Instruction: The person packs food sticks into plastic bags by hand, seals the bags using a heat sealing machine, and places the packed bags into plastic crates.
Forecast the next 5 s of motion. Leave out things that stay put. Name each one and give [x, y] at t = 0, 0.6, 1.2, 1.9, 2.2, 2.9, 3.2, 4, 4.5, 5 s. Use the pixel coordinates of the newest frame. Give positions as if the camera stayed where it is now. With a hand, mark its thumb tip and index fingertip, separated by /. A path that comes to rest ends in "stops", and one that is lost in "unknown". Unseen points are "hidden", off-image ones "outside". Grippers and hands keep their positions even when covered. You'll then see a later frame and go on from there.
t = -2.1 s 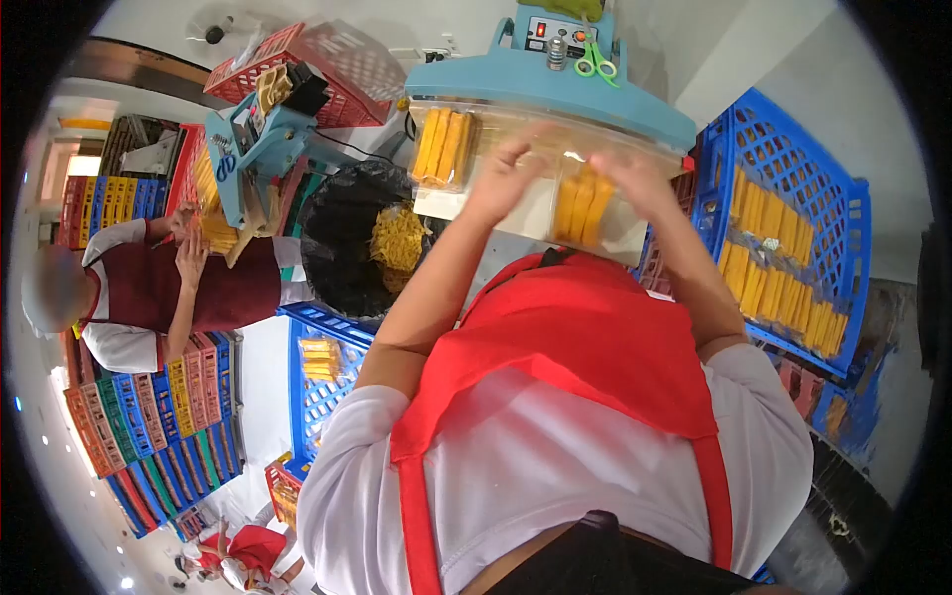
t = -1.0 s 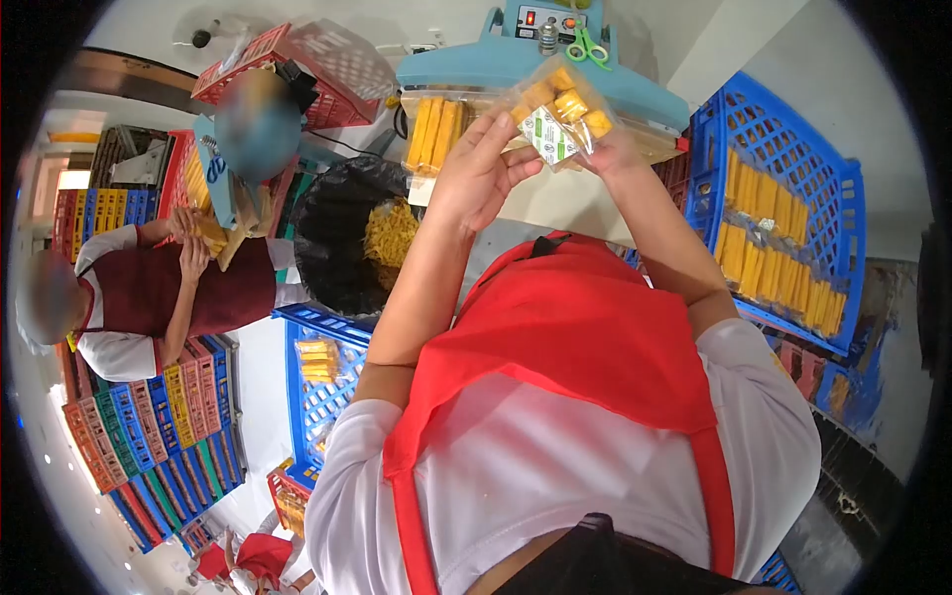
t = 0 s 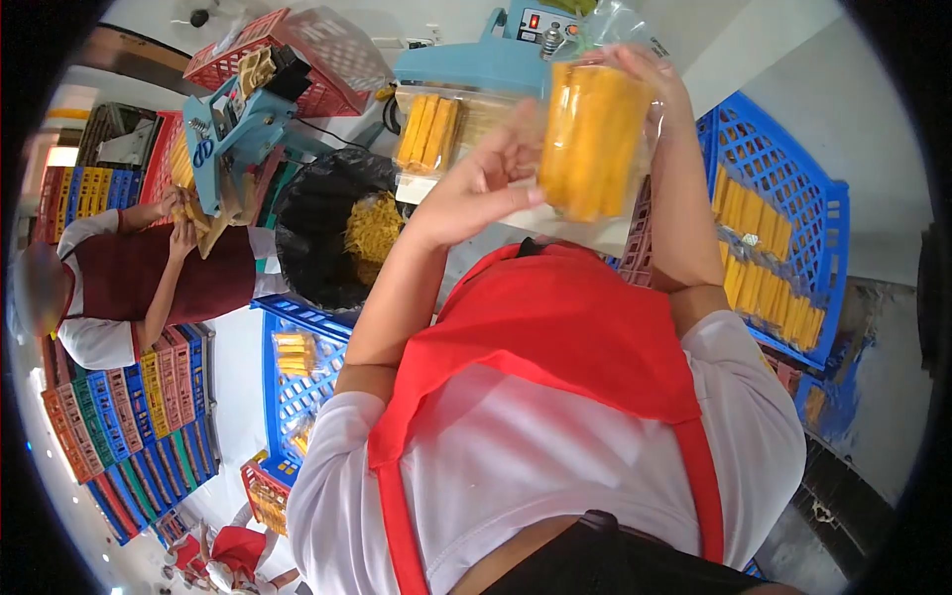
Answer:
clear plastic bag of yellow food sticks: [593, 138] [525, 155] [546, 188] [566, 205] [555, 169] [525, 149] [495, 143] [475, 139] [470, 144] [475, 136]
left hand: [543, 194]/[545, 111] [519, 119]/[558, 125] [526, 121]/[528, 111] [565, 171]/[558, 156] [560, 131]/[550, 120] [498, 163]/[491, 142] [448, 203]/[444, 186] [374, 311]/[369, 301] [397, 400]/[404, 410] [391, 392]/[394, 387]
right hand: [616, 48]/[595, 50] [532, 84]/[552, 103] [547, 107]/[538, 119] [588, 158]/[583, 158] [581, 126]/[579, 127] [536, 142]/[542, 127] [503, 135]/[515, 121] [485, 128]/[497, 114] [481, 130]/[483, 118] [529, 129]/[537, 126]

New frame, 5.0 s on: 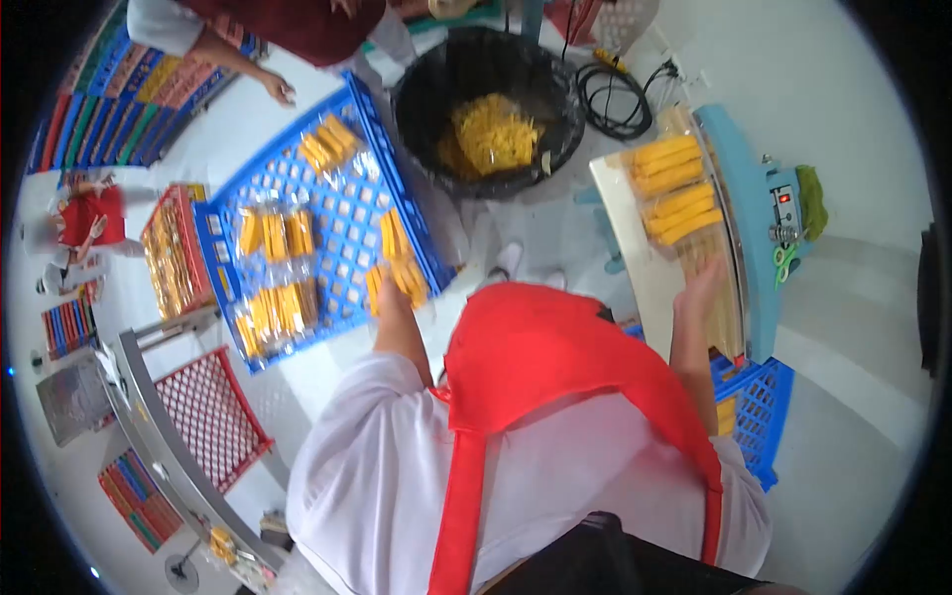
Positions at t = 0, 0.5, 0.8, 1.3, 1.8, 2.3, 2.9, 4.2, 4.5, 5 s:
clear plastic bag of yellow food sticks: [393, 283] [355, 231] [395, 165] [581, 159] [600, 101] [672, 79] [716, 128] [681, 205] [713, 222] [753, 348]
left hand: [382, 267]/[385, 264] [345, 216]/[340, 219] [344, 163]/[335, 165] [520, 98]/outside [607, 167]/[589, 23] [593, 60]/[640, 19] [746, 222]/[682, 19] [692, 176]/[725, 200] [719, 183]/[753, 219] [747, 363]/[777, 332]
right hand: [720, 257]/[716, 253] [688, 264]/[681, 260] [627, 195]/[605, 194] [618, 177]/[544, 151] [703, 154]/[624, 132] [758, 161]/[716, 101] [761, 181]/[723, 128] [711, 137]/[687, 137] [789, 200]/[767, 177] [755, 377]/[780, 355]

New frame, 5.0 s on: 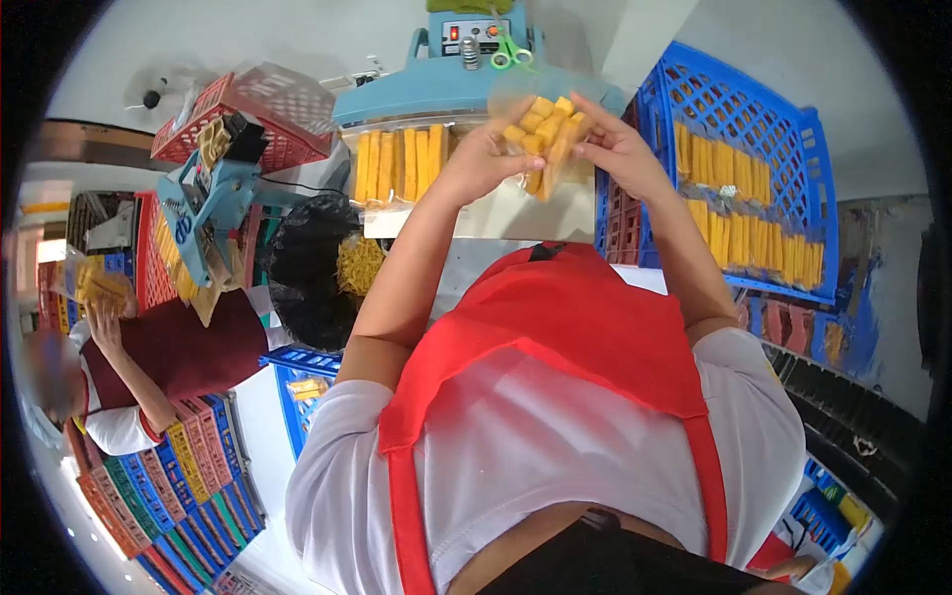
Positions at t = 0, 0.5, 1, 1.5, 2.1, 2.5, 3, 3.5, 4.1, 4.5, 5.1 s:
clear plastic bag of yellow food sticks: [546, 141] [565, 184] [562, 208] [565, 204] [566, 206] [569, 209] [565, 209] [559, 192] [535, 163] [491, 162] [477, 160]
left hand: [545, 162]/[533, 103] [530, 164]/[534, 158] [538, 160]/[534, 146] [526, 154]/[519, 145] [560, 158]/[566, 145] [562, 172]/[565, 147] [549, 166]/[546, 160] [551, 153]/[538, 144] [520, 130]/[507, 119] [436, 237]/[427, 219] [405, 416]/[396, 417]
right hand: [579, 147]/[568, 101] [601, 176]/[590, 174] [570, 157]/[563, 150] [572, 145]/[572, 127] [572, 164]/[562, 160] [577, 168]/[570, 172] [576, 160]/[568, 163] [576, 141]/[575, 141] [544, 140]/[556, 129] [499, 138]/[508, 127] [485, 137]/[492, 127]

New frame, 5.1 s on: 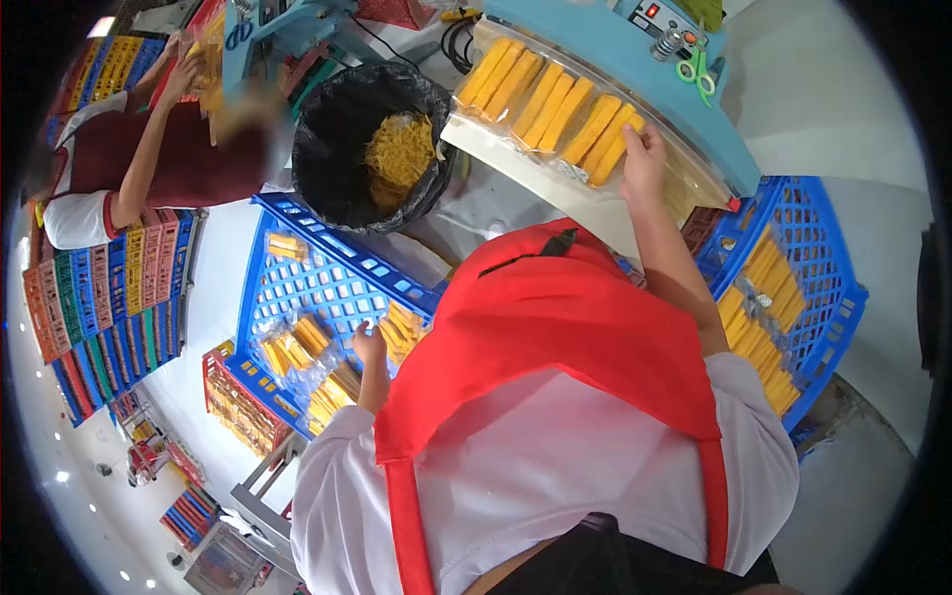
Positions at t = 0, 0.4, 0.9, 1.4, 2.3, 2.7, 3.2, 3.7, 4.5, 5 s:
clear plastic bag of yellow food sticks: [394, 341] [394, 341] [394, 341] [392, 342] [371, 229] [463, 122] outside outside outside outside
left hand: [376, 325]/[366, 321] [412, 331]/[398, 330] [408, 345]/[400, 358] [408, 362]/[399, 362] [323, 263]/[324, 260] outside unknown
right hand: [627, 125]/[635, 119] [635, 125]/[638, 121] [627, 94]/[642, 81] [533, 110]/[533, 91] [472, 153]/[464, 134] [533, 65]/[454, 81] [691, 68]/[608, 5] [647, 33]/[550, 7] [613, 67]/outside [571, 38]/[506, 4]

